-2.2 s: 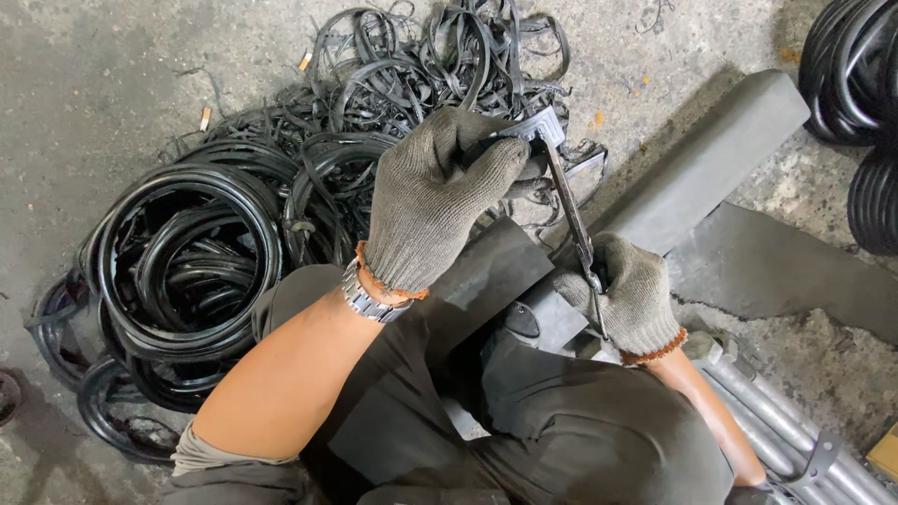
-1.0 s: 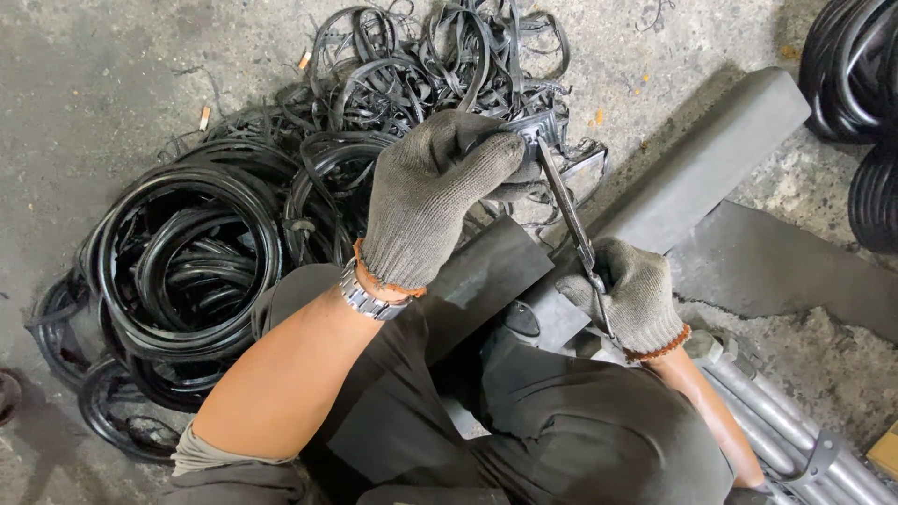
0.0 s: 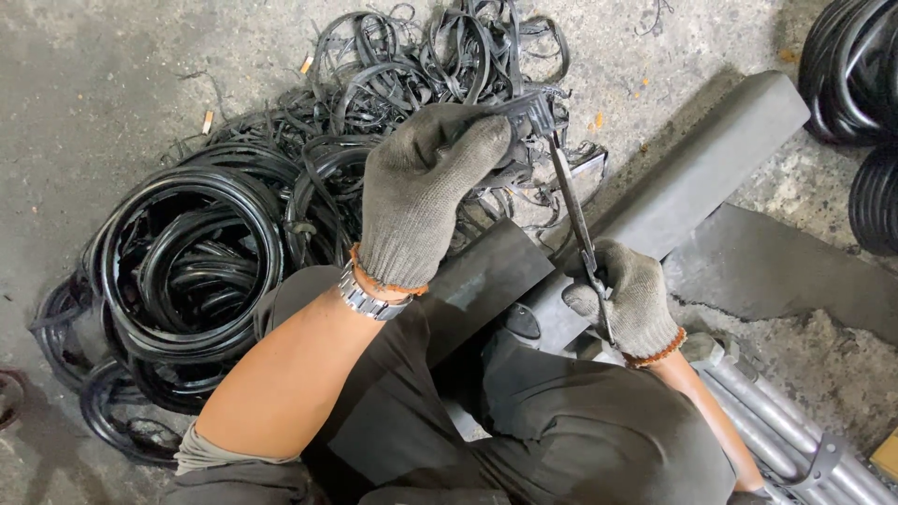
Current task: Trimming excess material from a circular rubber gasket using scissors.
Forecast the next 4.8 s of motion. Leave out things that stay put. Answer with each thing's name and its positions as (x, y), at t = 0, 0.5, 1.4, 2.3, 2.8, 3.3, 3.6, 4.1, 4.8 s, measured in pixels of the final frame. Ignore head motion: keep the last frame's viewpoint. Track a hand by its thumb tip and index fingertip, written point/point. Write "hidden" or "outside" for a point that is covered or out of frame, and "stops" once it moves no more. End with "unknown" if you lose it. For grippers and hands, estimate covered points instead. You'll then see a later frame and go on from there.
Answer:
large metal scissors: (581, 236) (574, 239) (708, 136) (756, 157) (749, 179) (788, 123) (753, 115) (774, 123) (602, 251)
small black molded rubber gasket: (525, 121) (536, 135) (570, 169) (579, 218) (568, 239) (561, 211) (573, 184) (581, 195) (517, 152)
left hand: (491, 135)/(498, 120) (507, 149)/(509, 134) (538, 172)/(549, 169) (556, 214)/(560, 218) (556, 227)/(566, 239) (539, 206)/(542, 226) (546, 192)/(546, 198) (560, 222)/(545, 206) (499, 144)/(508, 101)
right hand: (555, 297)/(572, 266) (546, 293)/(568, 258) (577, 217)/(590, 206) (575, 213)/(584, 202) (583, 221)/(592, 217) (688, 158)/(682, 169) (634, 185)/(635, 168) (635, 189)/(634, 188) (609, 312)/(586, 292)

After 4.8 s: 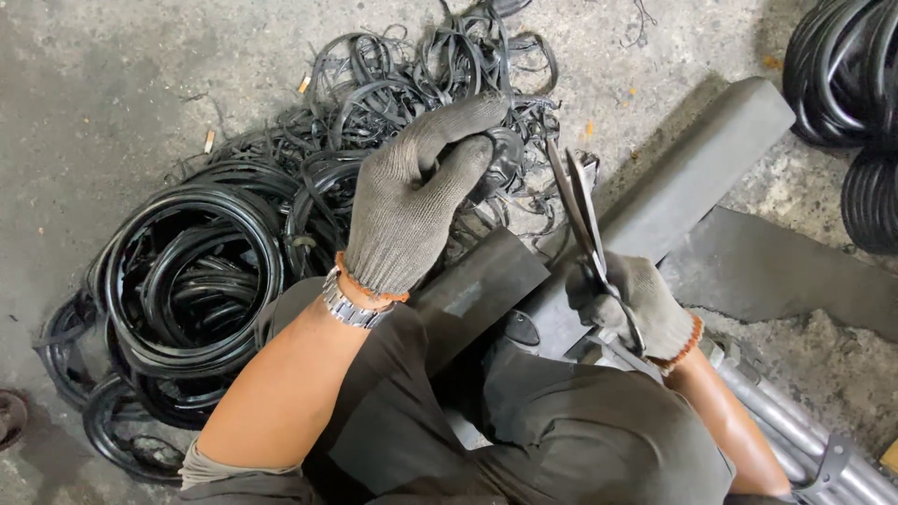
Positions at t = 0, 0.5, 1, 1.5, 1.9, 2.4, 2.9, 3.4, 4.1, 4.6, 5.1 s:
large metal scissors: (592, 252) (576, 269) (577, 271) (579, 271) (583, 269) (588, 269) (581, 270) (576, 267) (563, 255) stops
small black molded rubber gasket: (501, 157) (513, 163) (520, 163) (520, 167) (523, 178) (519, 186) (514, 181) (512, 177) (511, 162) (502, 151) (501, 156)
left hand: (483, 150)/(491, 110) (507, 163)/(496, 109) (512, 163)/(505, 109) (508, 165)/(505, 118) (509, 168)/(508, 128) (513, 172)/(511, 138) (509, 167)/(505, 131) (503, 163)/(499, 127) (495, 148)/(491, 114) (483, 137)/(471, 102) (486, 141)/(479, 111)
right hand: (600, 310)/(579, 293) (570, 324)/(580, 311) (571, 321)/(579, 308) (574, 321)/(583, 309) (584, 324)/(596, 306) (598, 318)/(609, 295) (585, 320)/(597, 295) (582, 320)/(590, 296) (559, 303)/(578, 281) stops

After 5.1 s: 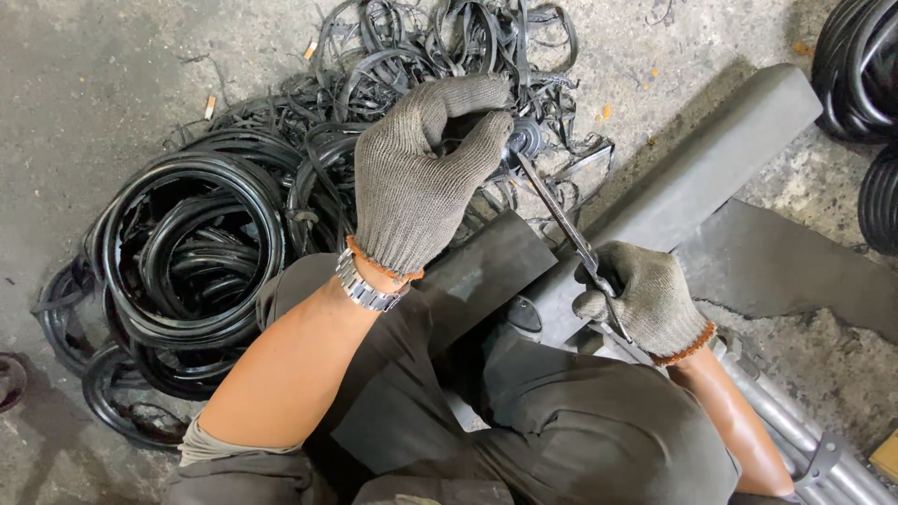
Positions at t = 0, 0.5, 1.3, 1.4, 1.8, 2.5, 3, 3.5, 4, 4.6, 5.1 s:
large metal scissors: (579, 244) (580, 246) (581, 234) (584, 234) (581, 238) (585, 240) (592, 244) (596, 247) (603, 250) (620, 250) (632, 257)
small black molded rubber gasket: (519, 140) (517, 139) (533, 144) (537, 148) (536, 155) (537, 161) (535, 171) (522, 178) (513, 186) (511, 198) (504, 219)
left hand: (503, 123)/(498, 90) (502, 124)/(495, 88) (513, 133)/(510, 92) (519, 142)/(517, 100) (525, 146)/(522, 112) (524, 145)/(522, 117) (524, 150)/(525, 124) (517, 151)/(520, 127) (513, 155)/(515, 137) (514, 164)/(494, 171) (516, 184)/(514, 176)
right hand: (567, 297)/(589, 271) (564, 301)/(589, 276) (565, 286)/(570, 274) (567, 284)/(574, 273) (561, 290)/(575, 272) (563, 289)/(580, 278) (585, 289)/(586, 281) (588, 294)/(600, 278) (593, 306)/(611, 276) (625, 298)/(642, 268) (651, 295)/(662, 265)

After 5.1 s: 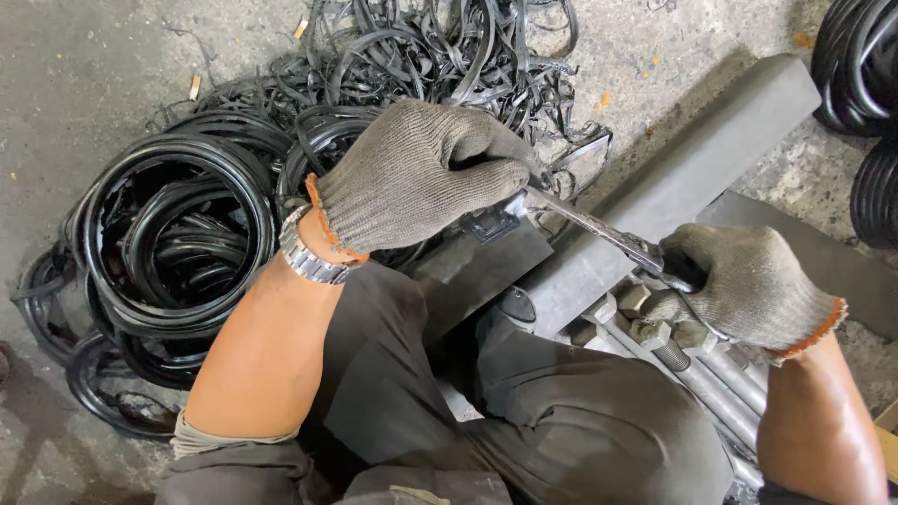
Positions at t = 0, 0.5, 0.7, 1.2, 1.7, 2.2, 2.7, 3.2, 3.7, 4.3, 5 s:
large metal scissors: (631, 247) (655, 261) (657, 263) (663, 270) (668, 274) (656, 258) (613, 264) (606, 252) (621, 247) (619, 241) (626, 251)
small black molded rubber gasket: (505, 206) (495, 238) (489, 241) (490, 249) (491, 258) (514, 206) (545, 162) (555, 154) (565, 160) (563, 145) (564, 158)
left hand: (519, 171)/(516, 161) (514, 215)/(524, 207) (511, 223)/(523, 206) (517, 240)/(521, 230) (523, 254)/(505, 239) (516, 204)/(533, 189) (526, 162)/(546, 121) (539, 161)/(561, 99) (548, 167)/(561, 111) (547, 158)/(554, 90) (542, 162)/(560, 101)
right hand: (649, 286)/(662, 255) (714, 276)/(706, 259) (709, 278)/(702, 260) (701, 299)/(700, 263) (702, 309)/(710, 270) (694, 282)/(694, 273) (601, 315)/(621, 276) (589, 314)/(613, 271) (620, 293)/(646, 252) (593, 301)/(644, 265) (626, 295)/(644, 258)

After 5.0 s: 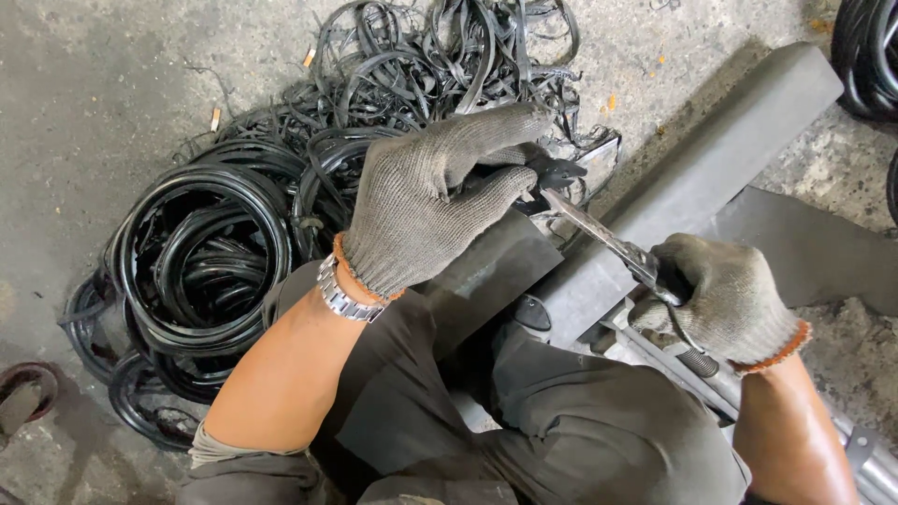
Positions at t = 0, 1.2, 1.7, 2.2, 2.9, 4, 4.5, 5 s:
large metal scissors: (631, 258) (613, 253) (599, 253) (596, 245) (594, 238) (583, 232) (621, 208) (623, 190)
small black molded rubber gasket: (546, 175) (547, 159) (539, 162) (537, 154) (535, 153) (534, 145) (543, 129) (536, 139)
left hand: (525, 180)/(536, 122) (527, 169)/(522, 121) (520, 167)/(520, 102) (520, 165)/(514, 122) (513, 156)/(529, 128) (510, 158)/(526, 125) (496, 135)/(506, 110) (499, 140)/(512, 119)
right hand: (633, 303)/(651, 264) (586, 312)/(634, 269) (576, 314)/(619, 277) (571, 307)/(622, 261) (562, 290)/(614, 258) (556, 296)/(585, 256) (578, 261)/(593, 242) (587, 252)/(594, 245)

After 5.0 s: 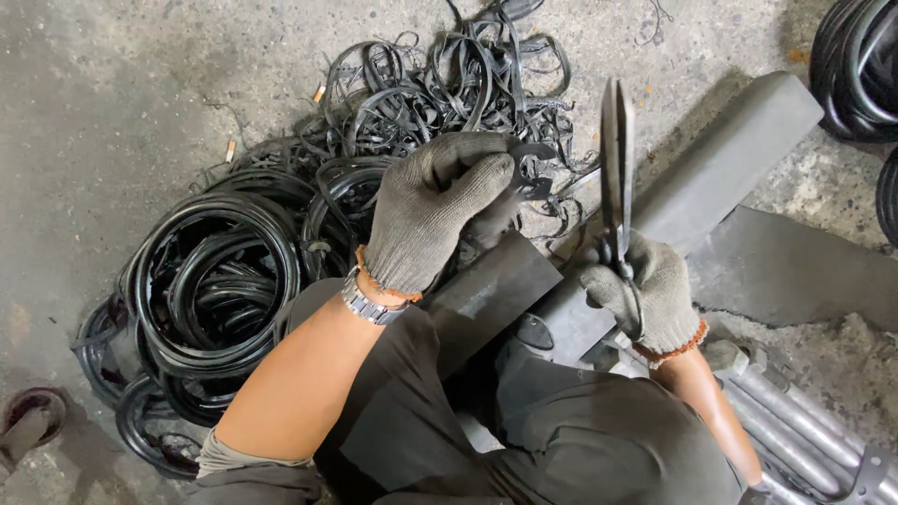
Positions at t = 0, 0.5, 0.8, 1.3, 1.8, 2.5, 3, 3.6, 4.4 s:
large metal scissors: (616, 210) (604, 255) (618, 258) (622, 234) (628, 208) (587, 275) (590, 278) stops
small black molded rubber gasket: (530, 166) (519, 130) (532, 135) (547, 205) (557, 206) (525, 191) (511, 210) (518, 220) (524, 218)
left hand: (497, 167)/(508, 148) (494, 168)/(500, 134) (507, 174)/(500, 108) (523, 197)/(515, 186) (537, 216)/(529, 192) (512, 176)/(515, 165) (516, 179)/(501, 189) (517, 186)/(491, 196) (518, 186)/(493, 203)
right hand: (585, 270)/(591, 263) (582, 314)/(598, 285) (588, 307)/(614, 281) (585, 290)/(597, 272) (584, 281)/(596, 264) (580, 325)/(587, 311) (593, 327)/(596, 317) (594, 334)/(599, 318) (595, 334)/(604, 322)

